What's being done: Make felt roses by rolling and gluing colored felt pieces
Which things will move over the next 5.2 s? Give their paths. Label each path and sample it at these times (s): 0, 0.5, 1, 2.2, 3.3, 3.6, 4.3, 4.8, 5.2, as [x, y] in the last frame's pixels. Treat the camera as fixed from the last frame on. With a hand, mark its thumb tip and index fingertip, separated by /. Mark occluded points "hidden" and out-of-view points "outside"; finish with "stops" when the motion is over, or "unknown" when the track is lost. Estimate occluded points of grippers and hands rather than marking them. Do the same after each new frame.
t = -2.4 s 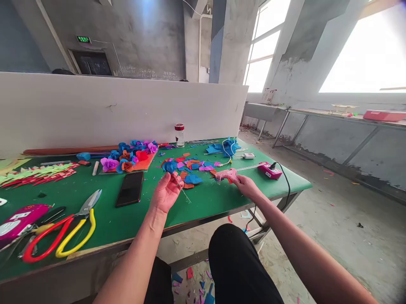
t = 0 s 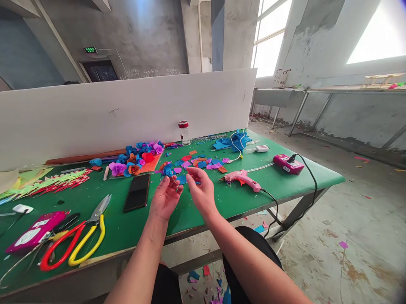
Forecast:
blue, purple and orange felt rose on a wire stem: [169, 171] [176, 171] [179, 172] [182, 178] [182, 178] [189, 178] [185, 179] [179, 179] [179, 180]
left hand: [170, 176]/[169, 178] [179, 177]/[177, 176] [186, 179]/[181, 178] [179, 182]/[178, 178] [178, 185]/[172, 176] [179, 190]/[176, 185] [169, 192]/[175, 189] [170, 185]/[169, 189] [170, 186]/[171, 190]
right hand: [187, 177]/[183, 173] [186, 180]/[179, 174] [183, 180]/[184, 177] [184, 181]/[185, 185] [183, 187]/[187, 187] [189, 186]/[189, 190] [185, 187]/[187, 188] stops

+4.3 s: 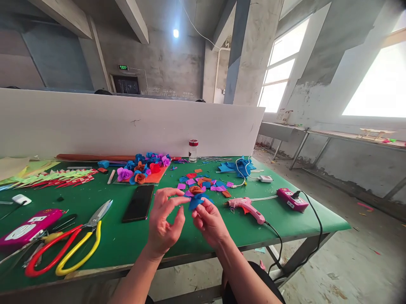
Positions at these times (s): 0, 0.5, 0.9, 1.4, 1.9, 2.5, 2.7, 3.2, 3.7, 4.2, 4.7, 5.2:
blue, purple and orange felt rose on a wire stem: [197, 197] [191, 196] [191, 197] [190, 197] [191, 197] [203, 195] [200, 196] [204, 192] [199, 199] [198, 199] [197, 200] [201, 197]
left hand: [182, 207]/[189, 205] [183, 200]/[181, 204] [182, 201]/[182, 205] [184, 202]/[184, 206] [184, 201]/[184, 204] [185, 202]/[188, 201] [190, 204]/[193, 201] [185, 202]/[186, 199] [192, 203]/[194, 201] [187, 203]/[189, 203] [189, 200]/[189, 200] [189, 204]/[193, 201]
right hand: [197, 205]/[197, 206] [193, 205]/[195, 206] [194, 205]/[196, 206] [195, 205]/[195, 206] [195, 206]/[196, 207] [204, 203]/[203, 200] [202, 205]/[201, 202] [203, 202]/[204, 206] [197, 209]/[197, 213] [197, 208]/[197, 211] [196, 209]/[197, 211] [199, 206]/[202, 211]

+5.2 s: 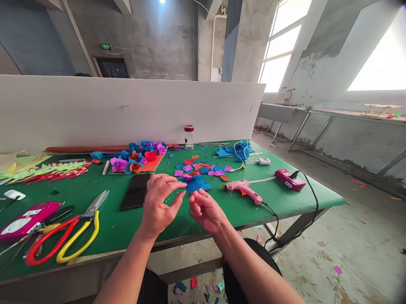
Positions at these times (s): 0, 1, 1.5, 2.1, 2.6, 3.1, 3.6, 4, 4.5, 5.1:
blue, purple and orange felt rose on a wire stem: [195, 182] [188, 191] [191, 181] [192, 175] [191, 175] [192, 180] [196, 181] [201, 193] [189, 179] [180, 186]
left hand: [182, 190]/[186, 188] [180, 191]/[186, 189] [170, 181]/[169, 184] [191, 186]/[190, 181] [185, 188]/[183, 182] [192, 190]/[185, 184] [193, 191]/[193, 189] [189, 194]/[192, 195] [191, 193]/[192, 187] [188, 188]/[185, 183]
right hand: [193, 192]/[197, 196] [192, 196]/[191, 198] [194, 189]/[195, 193] [200, 186]/[202, 191] [195, 188]/[198, 185] [191, 191]/[195, 195] [194, 190]/[197, 189] [203, 188]/[204, 187] [197, 186]/[195, 186] [193, 190]/[189, 192]

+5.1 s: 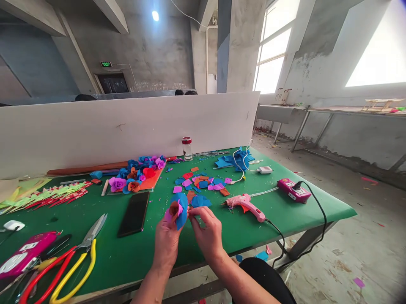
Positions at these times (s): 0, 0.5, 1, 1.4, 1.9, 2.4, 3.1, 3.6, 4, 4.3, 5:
blue, purple and orange felt rose on a wire stem: [178, 210] [184, 226] [182, 215] [184, 213] [183, 208] [182, 217] [187, 230] [180, 214] [180, 214] [176, 214] [171, 205]
left hand: [186, 212]/[183, 206] [180, 220]/[182, 221] [188, 217]/[184, 216] [188, 216]/[184, 210] [187, 212]/[182, 206] [180, 219]/[178, 215] [183, 224]/[186, 218] [182, 216]/[181, 215] [183, 215]/[181, 213] [180, 214]/[178, 213] [185, 212]/[179, 206]
right hand: [192, 215]/[187, 217] [203, 202]/[193, 205] [200, 203]/[201, 209] [196, 206]/[199, 213] [199, 202]/[199, 211] [205, 200]/[199, 217] [198, 211]/[194, 223] [192, 214]/[195, 217] [196, 215]/[197, 217] [195, 215]/[198, 219] [196, 208]/[196, 213]

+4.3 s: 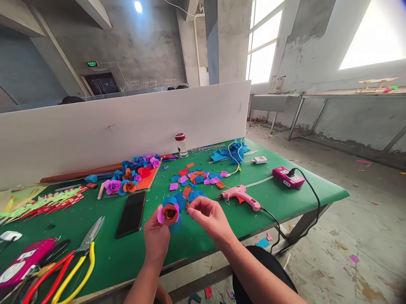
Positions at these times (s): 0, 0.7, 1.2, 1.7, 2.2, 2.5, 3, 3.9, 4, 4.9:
blue, purple and orange felt rose on a wire stem: [170, 212] [164, 203] [163, 200] [179, 202] [182, 204] [183, 206] [189, 207] stops
left hand: [174, 211]/[172, 210] [178, 209]/[173, 204] [177, 210]/[175, 209] [186, 221]/[182, 221] [189, 225]/[186, 226] [190, 225]/[189, 228] [197, 225]/[197, 228] [195, 224]/[195, 228] [196, 224]/[196, 227] [195, 225]/[193, 231]
right hand: [188, 212]/[191, 215] [189, 205]/[190, 209] [187, 198]/[185, 203] [189, 202]/[190, 201] [191, 198]/[194, 202] [198, 202]/[194, 193] [202, 210]/[194, 208] [203, 209]/[198, 213] [202, 209]/[197, 213] [203, 205]/[197, 210]

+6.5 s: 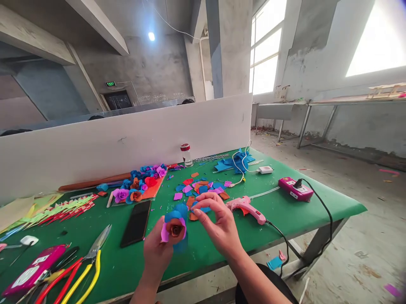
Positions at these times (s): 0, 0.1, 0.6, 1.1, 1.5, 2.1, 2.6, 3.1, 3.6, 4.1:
blue, purple and orange felt rose on a wire stem: [178, 229] [177, 230] [184, 230] [174, 206] [182, 209] [181, 212] [179, 215] [181, 219] [187, 213] [186, 211]
right hand: [196, 211]/[194, 213] [190, 215]/[187, 216] [189, 219]/[191, 223] [194, 211]/[195, 210] [182, 225]/[188, 224] [187, 216]/[192, 212] [181, 225]/[183, 218] [179, 230]/[180, 219] [187, 224]/[189, 228] [189, 220]/[192, 220]

